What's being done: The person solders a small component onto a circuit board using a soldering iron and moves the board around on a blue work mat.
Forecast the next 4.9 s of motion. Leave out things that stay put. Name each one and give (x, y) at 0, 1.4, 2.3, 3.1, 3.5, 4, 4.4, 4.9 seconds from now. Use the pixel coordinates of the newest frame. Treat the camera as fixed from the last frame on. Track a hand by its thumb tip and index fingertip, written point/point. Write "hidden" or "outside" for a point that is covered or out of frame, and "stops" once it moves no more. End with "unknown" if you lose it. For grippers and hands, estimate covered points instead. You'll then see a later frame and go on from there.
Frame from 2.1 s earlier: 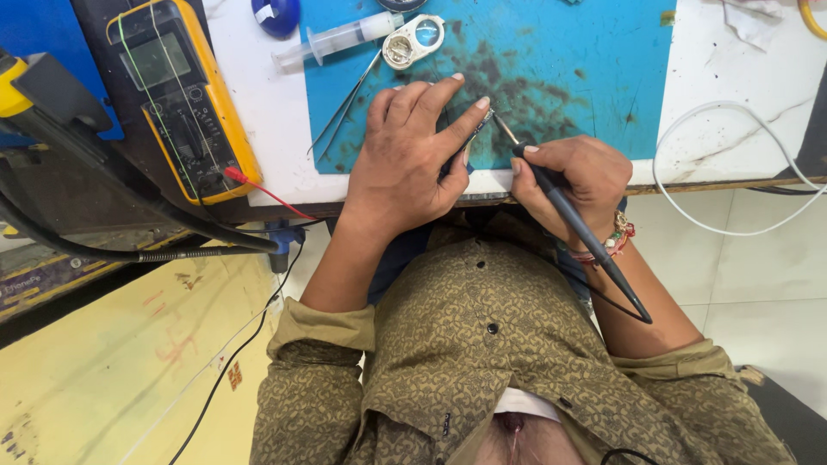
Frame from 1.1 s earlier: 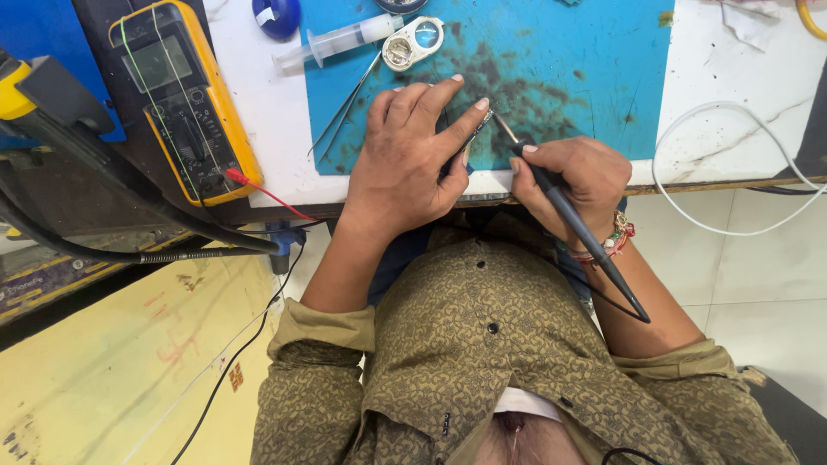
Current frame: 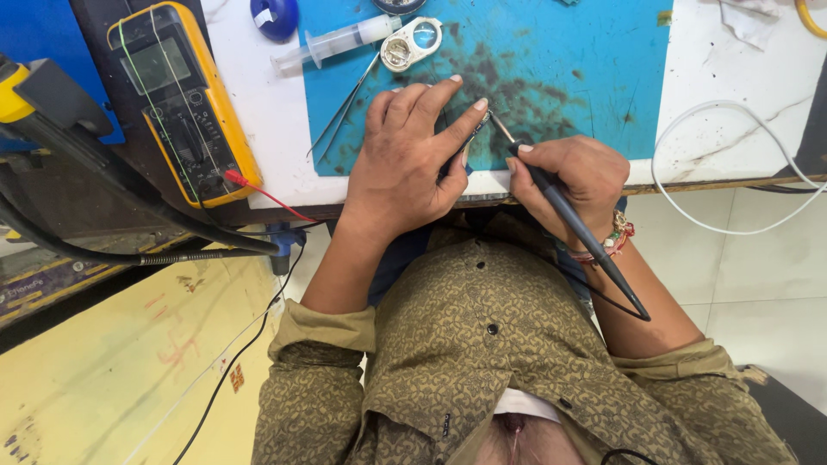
dark grey soldering iron: (567, 214) (567, 214) (567, 210) (565, 234) (564, 221) (561, 224) stops
right hand: (513, 160)/(529, 155) (513, 157)/(525, 152) (515, 149)/(532, 144) (520, 176)/(526, 169) (511, 167)/(529, 161) (506, 169)/(521, 166) (508, 167)/(524, 164) (521, 156)/(536, 157)

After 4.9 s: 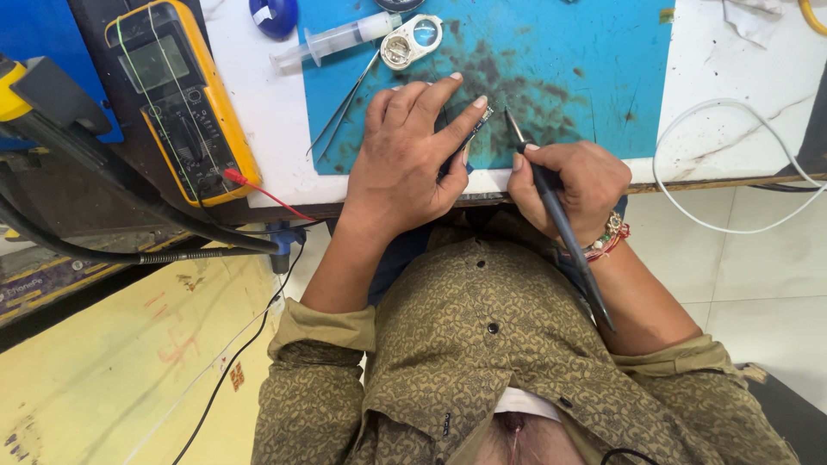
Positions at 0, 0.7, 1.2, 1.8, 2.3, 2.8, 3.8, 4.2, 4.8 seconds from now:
dark grey soldering iron: (558, 218) (546, 231) (559, 229) (552, 226) (552, 227) (550, 227) (558, 229) (571, 236) (560, 228)
left hand: (462, 157)/(481, 102) (462, 157)/(481, 102) (463, 157)/(482, 102) (461, 157)/(480, 102) (461, 157)/(479, 102) (463, 157)/(480, 102) (461, 157)/(480, 102) (462, 157)/(478, 94) (454, 177)/(466, 129)
right hand: (521, 156)/(537, 157) (514, 170)/(523, 168) (516, 171)/(534, 166) (503, 168)/(519, 166) (503, 170)/(517, 166) (502, 171)/(516, 167) (516, 165)/(532, 168) (525, 172)/(539, 175) (516, 170)/(533, 167)

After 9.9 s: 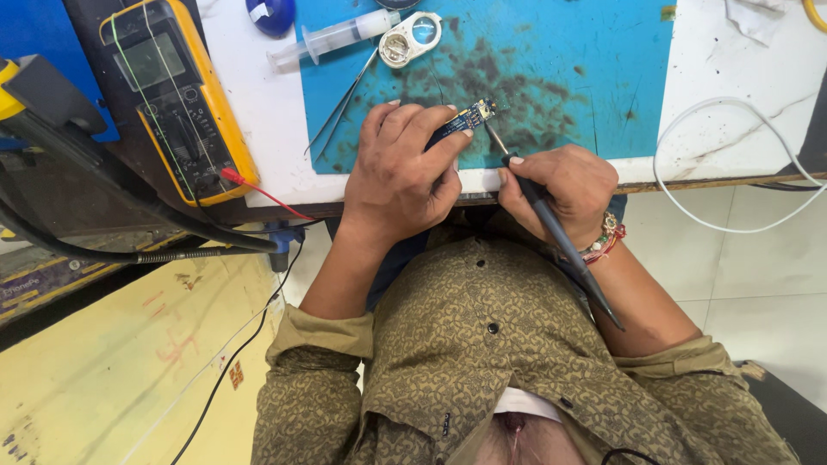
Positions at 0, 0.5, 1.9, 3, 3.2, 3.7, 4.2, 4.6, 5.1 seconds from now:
dark grey soldering iron: (552, 225) (553, 226) (551, 226) (561, 219) (573, 222) (570, 229) stops
small blue circuit board: (451, 128) (450, 129) (452, 128) (463, 115) stops
left hand: (449, 166)/(463, 132) (448, 165)/(463, 131) (449, 166)/(464, 131) (454, 156)/(463, 119) (440, 151)/(458, 120) (464, 161)/(473, 125) stops
right hand: (505, 170)/(520, 167) (503, 171)/(519, 167) (503, 171)/(518, 168) (519, 165)/(537, 158) (522, 167)/(542, 158) (516, 169)/(534, 167) stops

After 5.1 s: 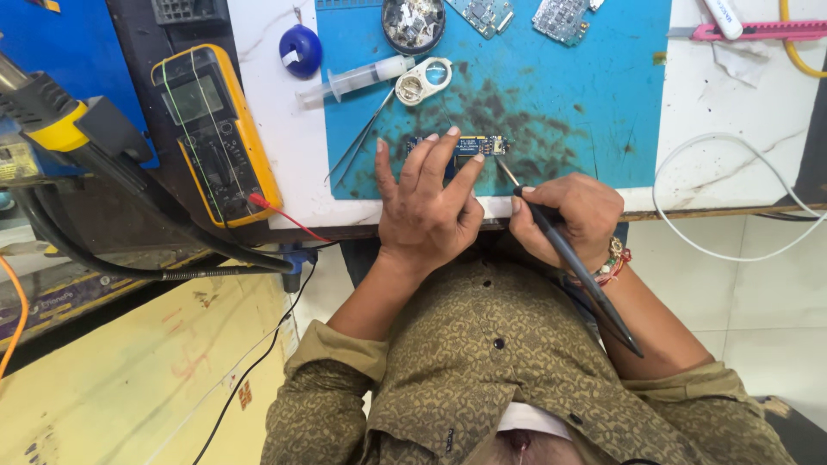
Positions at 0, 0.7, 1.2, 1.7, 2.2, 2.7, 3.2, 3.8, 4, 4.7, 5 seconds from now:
dark grey soldering iron: (569, 256) (569, 254) (569, 254) (572, 256) (572, 253) (570, 252) (593, 243) (540, 255) (621, 262) (582, 257) (582, 257)
right hand: (517, 197)/(533, 194) (517, 196)/(531, 193) (519, 196)/(532, 193) (519, 195)/(534, 192) (518, 194)/(533, 192) (519, 192)/(533, 189) (548, 187)/(559, 185) (533, 216)/(529, 201) (540, 192)/(553, 185) (524, 192)/(542, 191) (523, 191)/(540, 189)

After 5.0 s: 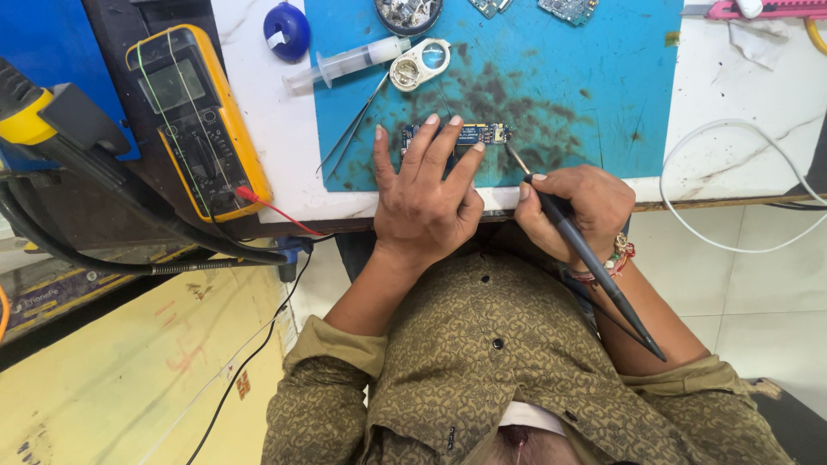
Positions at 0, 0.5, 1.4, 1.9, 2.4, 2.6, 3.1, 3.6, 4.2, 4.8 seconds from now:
dark grey soldering iron: (585, 253) (585, 252) (587, 252) (585, 251) (581, 249) (578, 249) (588, 250) (573, 236) (609, 238) (600, 246)
small blue circuit board: (461, 134) (461, 135) (462, 134) (462, 133) (462, 133) (461, 134) (462, 133) (462, 134) (472, 144) (480, 152)
left hand: (469, 183)/(477, 146) (468, 182)/(477, 145) (469, 182)/(477, 146) (468, 182)/(477, 145) (469, 181)/(478, 145) (469, 181)/(478, 145) (468, 182)/(477, 145) (468, 181)/(478, 144) (482, 167)/(489, 132) (486, 164)/(501, 118)
right hand: (525, 184)/(544, 182) (524, 183)/(543, 179) (526, 181)/(543, 178) (525, 180)/(542, 178) (524, 179)/(541, 178) (524, 181)/(539, 179) (536, 183)/(554, 181) (543, 176)/(550, 167) (568, 168)/(581, 160) (546, 178)/(566, 173)

